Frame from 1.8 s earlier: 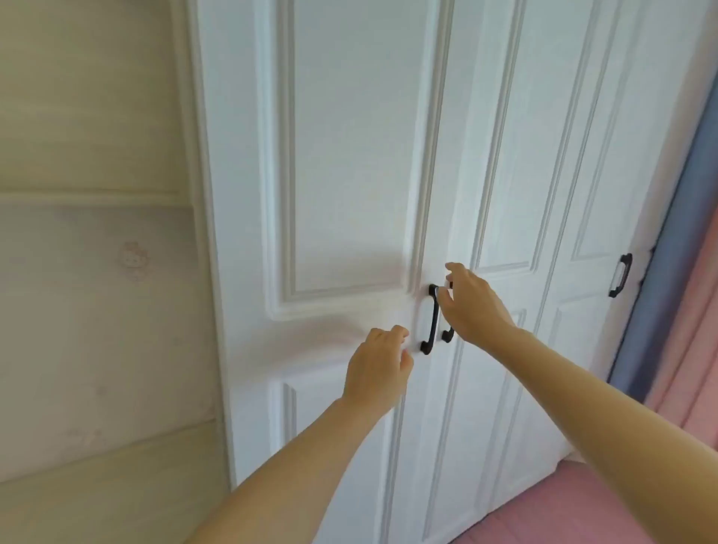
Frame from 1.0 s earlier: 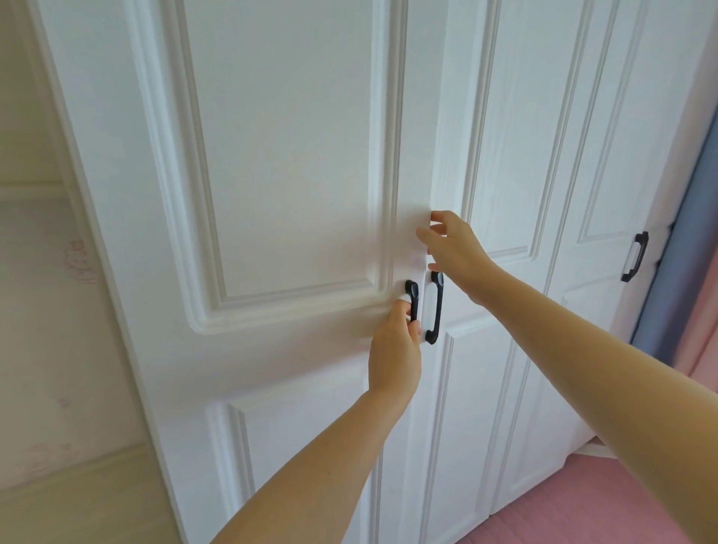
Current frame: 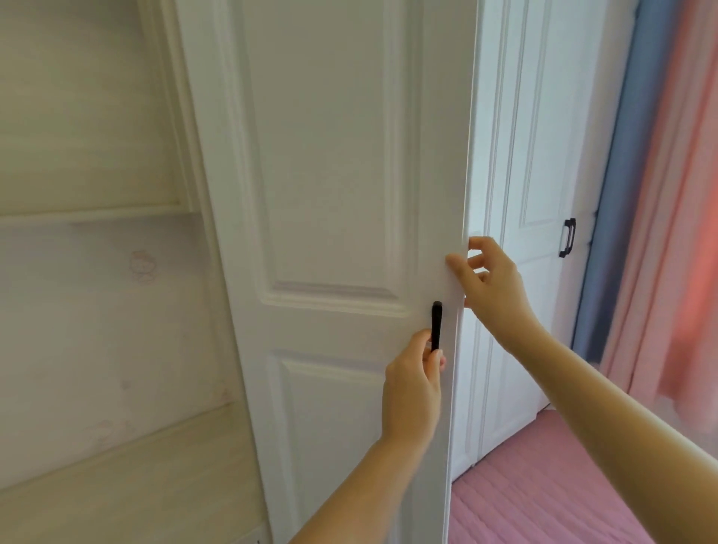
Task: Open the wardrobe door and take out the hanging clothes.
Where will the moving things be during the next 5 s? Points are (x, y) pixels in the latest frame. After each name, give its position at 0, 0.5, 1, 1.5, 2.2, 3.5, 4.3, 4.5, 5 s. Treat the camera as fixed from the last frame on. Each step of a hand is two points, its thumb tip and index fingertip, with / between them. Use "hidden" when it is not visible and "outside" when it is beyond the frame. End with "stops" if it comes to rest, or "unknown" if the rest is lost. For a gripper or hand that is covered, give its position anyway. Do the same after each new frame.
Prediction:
white panelled wardrobe door: (342, 264) (294, 330) (231, 367) (213, 386) (232, 366) (173, 242) stops
camouflage jacket and white shirt on hangers: hidden hidden (303, 423) (303, 423) (303, 423) (303, 423) (326, 376) (330, 365) (320, 360)
left hand: (436, 348)/(441, 337) (354, 456)/(358, 417) (280, 536)/(232, 465) outside/(191, 473) (305, 524)/(296, 462) (311, 320)/(296, 298) (324, 273)/(316, 280) (320, 264)/(318, 270) (312, 258)/(317, 260)
right hand: (450, 252)/(457, 247) (372, 330)/(389, 298) (240, 403)/(246, 313) (188, 419)/(205, 314) (379, 406)/(364, 359) (317, 307)/(301, 291) (348, 291)/(344, 272) (341, 276)/(340, 262) (330, 265)/(329, 261)

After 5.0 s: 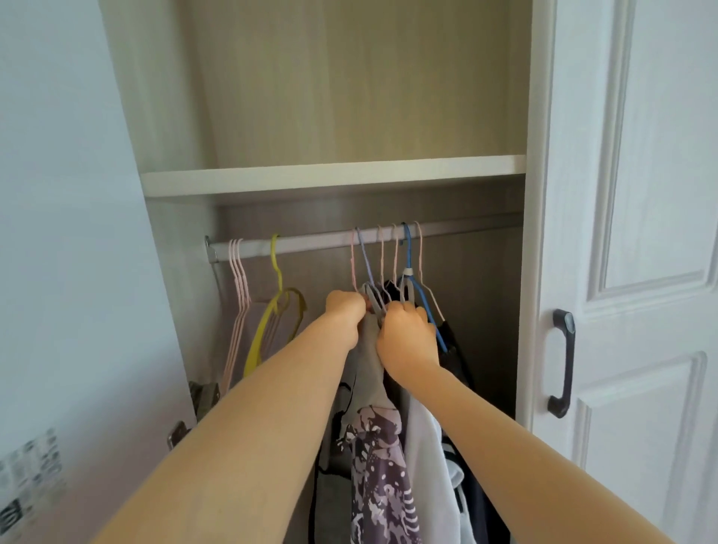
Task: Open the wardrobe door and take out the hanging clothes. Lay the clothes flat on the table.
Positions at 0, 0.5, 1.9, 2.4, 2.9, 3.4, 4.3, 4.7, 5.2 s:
camouflage jacket and white shirt on hangers: (381, 449) (378, 448) outside hidden hidden hidden hidden hidden hidden

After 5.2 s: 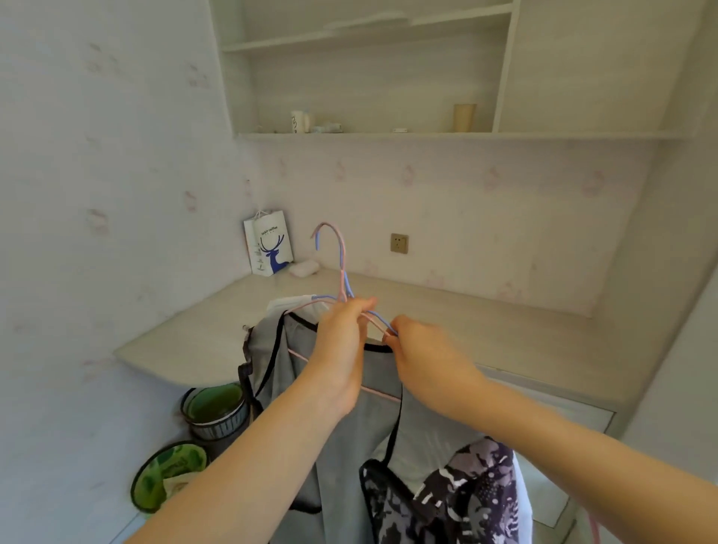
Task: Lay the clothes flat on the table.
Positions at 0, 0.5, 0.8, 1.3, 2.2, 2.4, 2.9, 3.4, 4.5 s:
camouflage jacket and white shirt on hangers: (381, 449) (376, 330) (365, 309) (307, 278) (253, 264) (253, 257) (263, 269) (260, 278) (259, 289)
left hand: (374, 301)/(374, 299) (342, 268)/(351, 260) (287, 267)/(277, 252) (244, 250)/(235, 260) (213, 242)/(209, 250) (216, 241)/(214, 247) (231, 266)/(230, 270) (234, 274)/(232, 278) (239, 282)/(237, 279)
right hand: (391, 334)/(394, 344) (380, 264)/(381, 277) (367, 246)/(369, 256) (320, 232)/(320, 241) (288, 246)/(288, 239) (285, 240)/(284, 236) (286, 258)/(285, 258) (283, 265)/(284, 266) (281, 272)/(283, 274)

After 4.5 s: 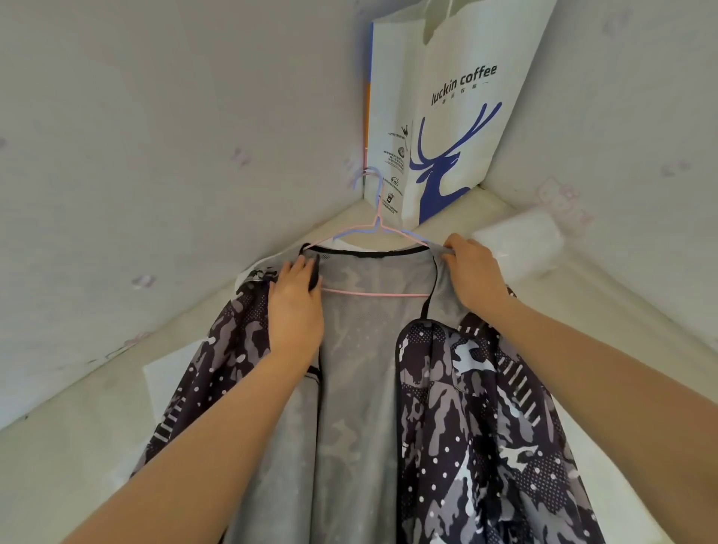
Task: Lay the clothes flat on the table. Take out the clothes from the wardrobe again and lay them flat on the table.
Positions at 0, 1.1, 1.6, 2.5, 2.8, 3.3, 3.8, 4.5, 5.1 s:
camouflage jacket and white shirt on hangers: (365, 404) outside outside outside outside outside hidden hidden hidden
left hand: (314, 278)/(312, 257) (341, 458)/(326, 403) outside unknown
right hand: (449, 250)/(452, 256) (435, 472)/(452, 415) outside unknown

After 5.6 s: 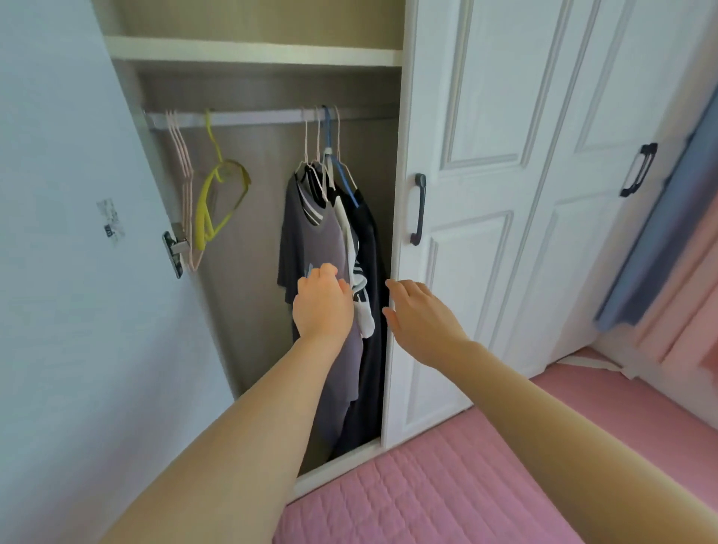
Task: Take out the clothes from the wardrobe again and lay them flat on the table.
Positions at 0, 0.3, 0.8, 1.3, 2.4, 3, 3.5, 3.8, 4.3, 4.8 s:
grey printed T-shirt and striped white shirt on hangers: (325, 269) (325, 269) (331, 280) (326, 271) (311, 273) (339, 333) (352, 469) outside hidden hidden
left hand: (342, 278)/(335, 271) (330, 226)/(321, 229) (337, 224)/(319, 217) (307, 196)/(305, 190) (289, 172)/(300, 167) (312, 226)/(312, 215) (322, 275)/(328, 267) (334, 313)/(335, 283) outside/(380, 532) unknown
right hand: (388, 307)/(391, 291) (361, 248)/(363, 233) (345, 223)/(348, 210) (326, 212)/(334, 192) (324, 194)/(321, 177) (351, 245)/(343, 219) (387, 303)/(369, 280) (419, 354)/(392, 327) outside unknown

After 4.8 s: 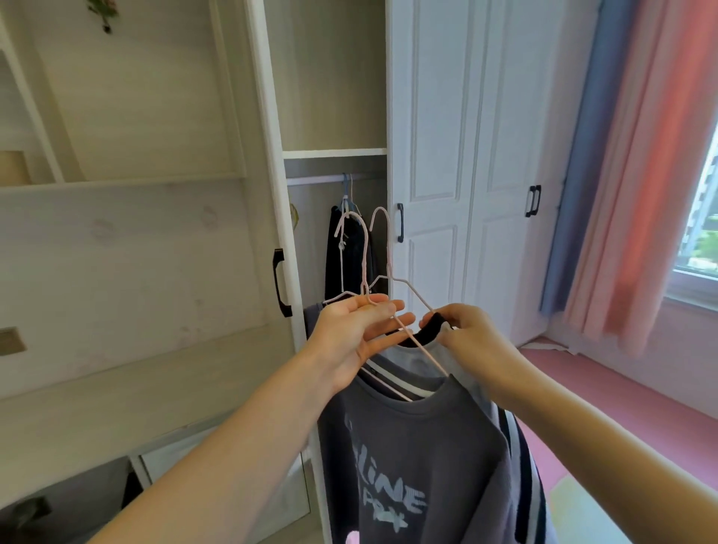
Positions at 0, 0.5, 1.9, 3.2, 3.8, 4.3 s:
grey printed T-shirt and striped white shirt on hangers: (421, 460) (458, 516) hidden outside outside outside
left hand: (394, 308)/(395, 300) (388, 320)/(382, 309) unknown
right hand: (443, 328)/(419, 326) (473, 345)/(446, 352) unknown

